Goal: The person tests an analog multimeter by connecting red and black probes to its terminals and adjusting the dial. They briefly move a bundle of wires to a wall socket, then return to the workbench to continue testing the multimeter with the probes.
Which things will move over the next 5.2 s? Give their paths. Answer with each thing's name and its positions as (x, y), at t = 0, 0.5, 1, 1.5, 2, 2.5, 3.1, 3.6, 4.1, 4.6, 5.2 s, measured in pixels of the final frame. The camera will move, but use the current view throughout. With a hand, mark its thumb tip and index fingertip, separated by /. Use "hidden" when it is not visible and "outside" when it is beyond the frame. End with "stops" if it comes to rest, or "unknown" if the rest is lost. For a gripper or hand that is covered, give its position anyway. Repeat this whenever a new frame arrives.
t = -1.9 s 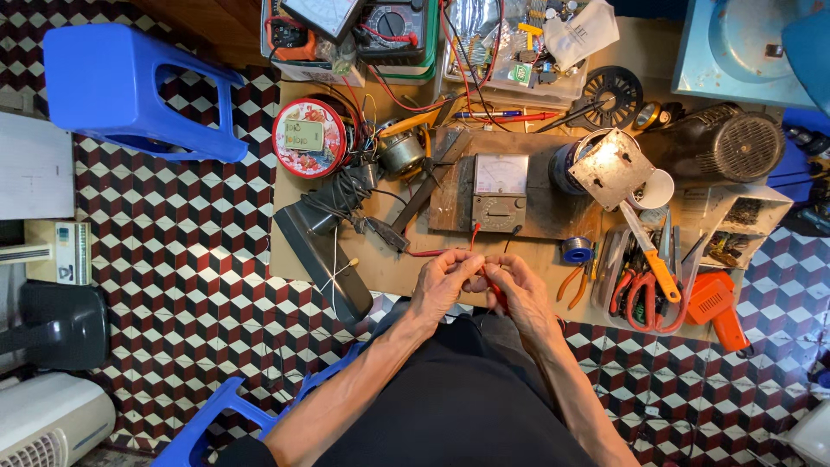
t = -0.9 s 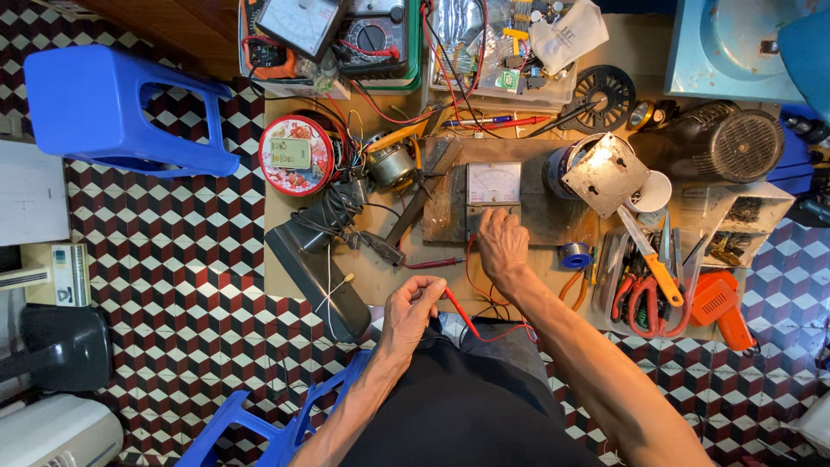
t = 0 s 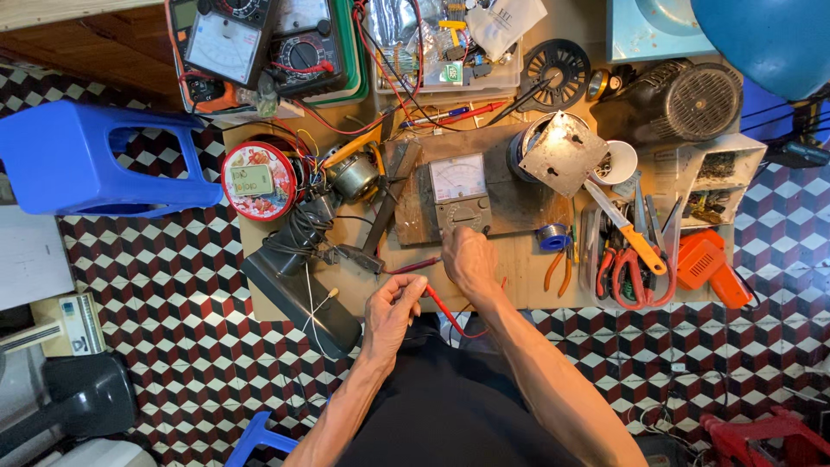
red test probe with lead: (442, 307) (445, 298) (421, 298) (428, 295) (432, 297) (433, 297) (470, 286) (480, 264) (500, 283) hidden hidden
left hand: (421, 282)/(425, 289) (420, 272)/(424, 277) (400, 271)/(405, 277) (409, 267)/(414, 273) (413, 269)/(418, 274) (414, 270)/(417, 275) (456, 257)/(456, 260) (466, 252)/(469, 253) (457, 258)/(461, 252) (459, 266)/(468, 263) (462, 273)/(467, 275)
right hand: (445, 231)/(455, 245) (465, 220)/(454, 233) (462, 223)/(444, 240) (464, 226)/(450, 232) (468, 222)/(454, 228) (468, 220)/(450, 224) (500, 268)/(487, 268) (479, 265)/(470, 247) (497, 267)/(491, 246) (478, 280)/(466, 264) (478, 283)/(460, 275)

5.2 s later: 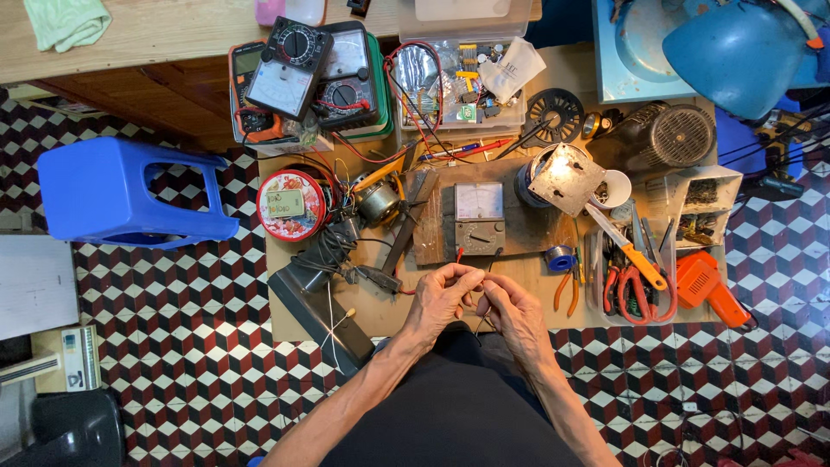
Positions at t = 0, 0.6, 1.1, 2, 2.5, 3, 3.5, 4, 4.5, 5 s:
red test probe with lead: hidden (510, 310) (519, 314) (535, 320) (546, 320) (546, 326) (546, 328) (545, 324) (545, 322) (548, 331)
left hand: (477, 274)/(480, 279) (490, 275)/(488, 270) (498, 286)/(489, 266) (482, 250)/(479, 259) (485, 245)/(485, 253) (482, 247)/(484, 255) (478, 246)/(475, 257) (482, 252)/(480, 260) (486, 253)/(481, 242) (489, 249)/(480, 241)
right hand: (491, 283)/(474, 279) (504, 281)/(494, 275) (515, 285)/(502, 281) (534, 296)/(521, 288) (540, 295)/(529, 287) (541, 300)/(530, 293) (541, 301)/(530, 295) (541, 297)/(528, 289) (541, 298)/(528, 290) (543, 304)/(531, 297)

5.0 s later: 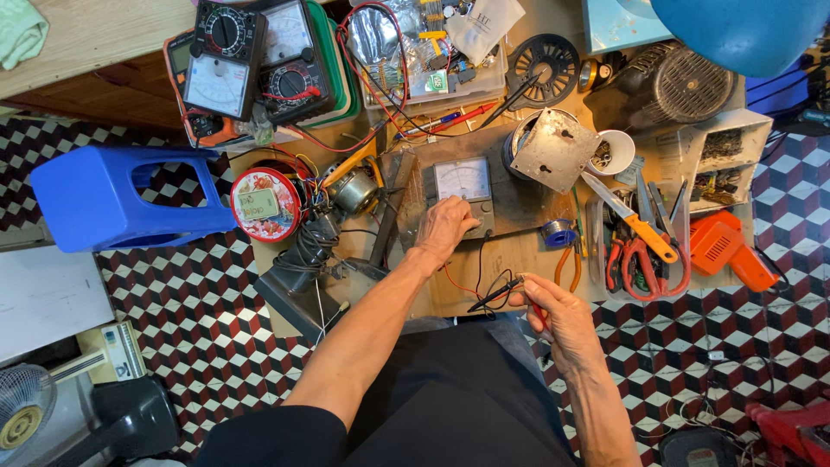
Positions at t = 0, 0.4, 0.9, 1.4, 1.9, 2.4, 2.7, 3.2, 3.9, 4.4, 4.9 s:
red test probe with lead: (539, 313) (532, 315) (522, 321) (517, 335) (525, 295) (555, 262) (556, 251) (563, 253) (566, 263) stops
black test probe with lead: (493, 296) (487, 299) (482, 303) (477, 315) (486, 276) (508, 263) (509, 255) (512, 256) (517, 267) (513, 265) (519, 267)
left hand: (477, 225)/(466, 218) (464, 226)/(468, 219) (457, 228)/(465, 226) (463, 228)/(463, 227) (473, 259)/(476, 255) (477, 207)/(466, 213) (476, 208)/(466, 210) (474, 208)/(464, 208) (472, 210)/(464, 211) (472, 196)/(469, 203) (471, 205)/(488, 210)
right hand: (533, 286)/(521, 276) (525, 288)/(512, 279) (517, 295)/(506, 286) (508, 306)/(500, 297) (515, 268)/(504, 260) (534, 239)/(521, 239) (536, 229)/(524, 229) (542, 229)/(529, 228) (546, 240)/(534, 237) (538, 238)/(526, 237) (546, 241)/(533, 238)

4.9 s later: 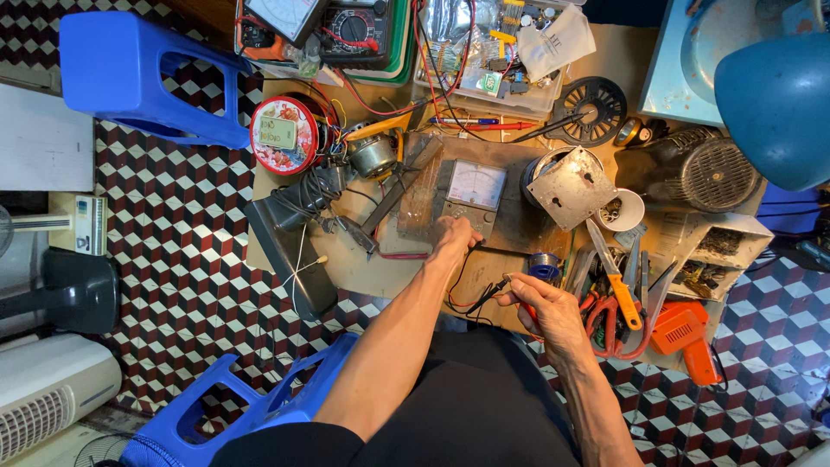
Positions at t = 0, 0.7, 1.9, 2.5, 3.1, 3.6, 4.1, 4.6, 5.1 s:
grey analog multimeter: (472, 202) (473, 202) (466, 213) (462, 218) stops
red test probe with lead: (529, 310) (531, 318) (505, 344) (482, 366) (481, 362) (475, 330) (470, 328) (463, 329) (448, 347)
black test probe with lead: (486, 297) (486, 305) (465, 319) (450, 332) (450, 326) (435, 287) (440, 280) (439, 294) (411, 327)
left hand: (467, 222)/(480, 232) (465, 218)/(477, 227) (457, 234)/(463, 232) (459, 242)/(461, 237) (465, 261)/(469, 255) (444, 295)/(451, 288) (444, 288)/(457, 276) (440, 296)/(452, 291) (435, 308)/(440, 314)
right hand: (518, 283)/(509, 275) (519, 292)/(511, 283) (504, 317)/(497, 306) (481, 335)/(476, 322) (484, 333)/(479, 319) (478, 303)/(474, 284) (469, 298)/(471, 278) (458, 301)/(457, 289) (447, 317)/(442, 310)

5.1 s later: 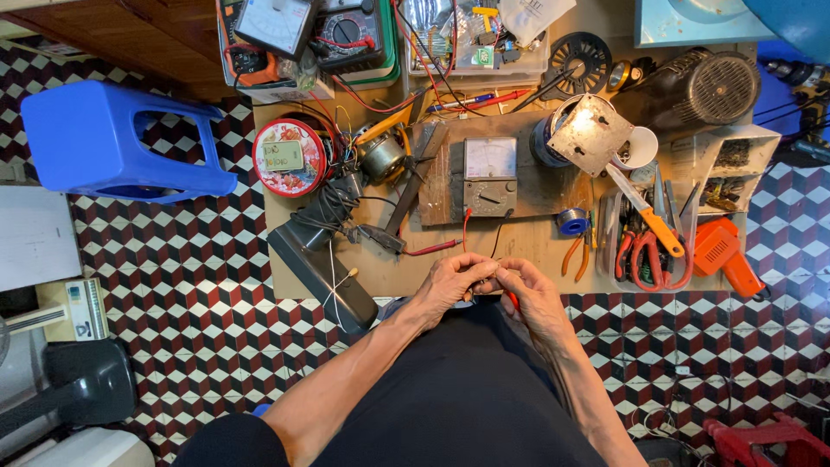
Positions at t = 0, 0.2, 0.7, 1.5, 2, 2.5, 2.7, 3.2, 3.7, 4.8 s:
red test probe with lead: (512, 300) (509, 301) (502, 303) (562, 289) (555, 286) (557, 288) (554, 290) (556, 293) (560, 299) (553, 301)
black test probe with lead: (471, 291) (468, 294) (466, 299) (530, 268) (526, 269) (537, 279) (545, 283) (549, 291) (554, 296) (547, 298)
left hand: (491, 264)/(494, 271) (487, 267)/(493, 275) (483, 268)/(486, 275) (497, 210)/(499, 200) (496, 210)/(489, 203) (497, 210)/(488, 205) (496, 210)/(492, 204) (484, 209)/(498, 205) (496, 212)/(490, 205) (495, 210)/(490, 204)
right hand: (504, 270)/(495, 268) (499, 274)/(490, 274) (496, 273)/(485, 272) (564, 247)/(551, 254) (560, 246)/(548, 254) (566, 249)/(551, 257) (564, 249)/(550, 257) (562, 254)/(550, 263) (565, 260)/(553, 268) (558, 263)/(547, 272)

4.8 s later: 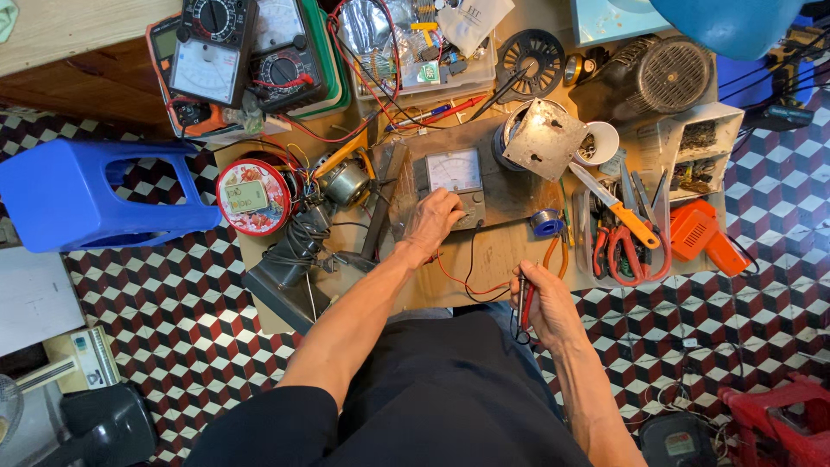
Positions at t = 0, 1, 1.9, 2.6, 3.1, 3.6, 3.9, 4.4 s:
grey analog multimeter: (455, 189) (460, 186) (459, 187) (485, 205) (543, 112) (545, 117) (557, 113) (560, 113)
red test probe with lead: (527, 302) (531, 286) (520, 247) (564, 181) (595, 134) hidden hidden hidden
black test probe with lead: (520, 300) (524, 283) (514, 244) hidden hidden hidden hidden hidden
left hand: (462, 215)/(456, 209) (438, 195)/(430, 191) (441, 203)/(443, 195) (469, 205)/(472, 207) (531, 122)/(517, 114) (507, 134)/(496, 132) (527, 169)/(507, 157) (545, 172)/(538, 159)
right hand: (527, 263)/(518, 272) (523, 244)/(515, 249) (509, 205)/(493, 207) (515, 228)/(508, 237) (575, 131)/(574, 129) (595, 144)/(583, 149) (615, 168)/(614, 161) (602, 155)/(597, 143)

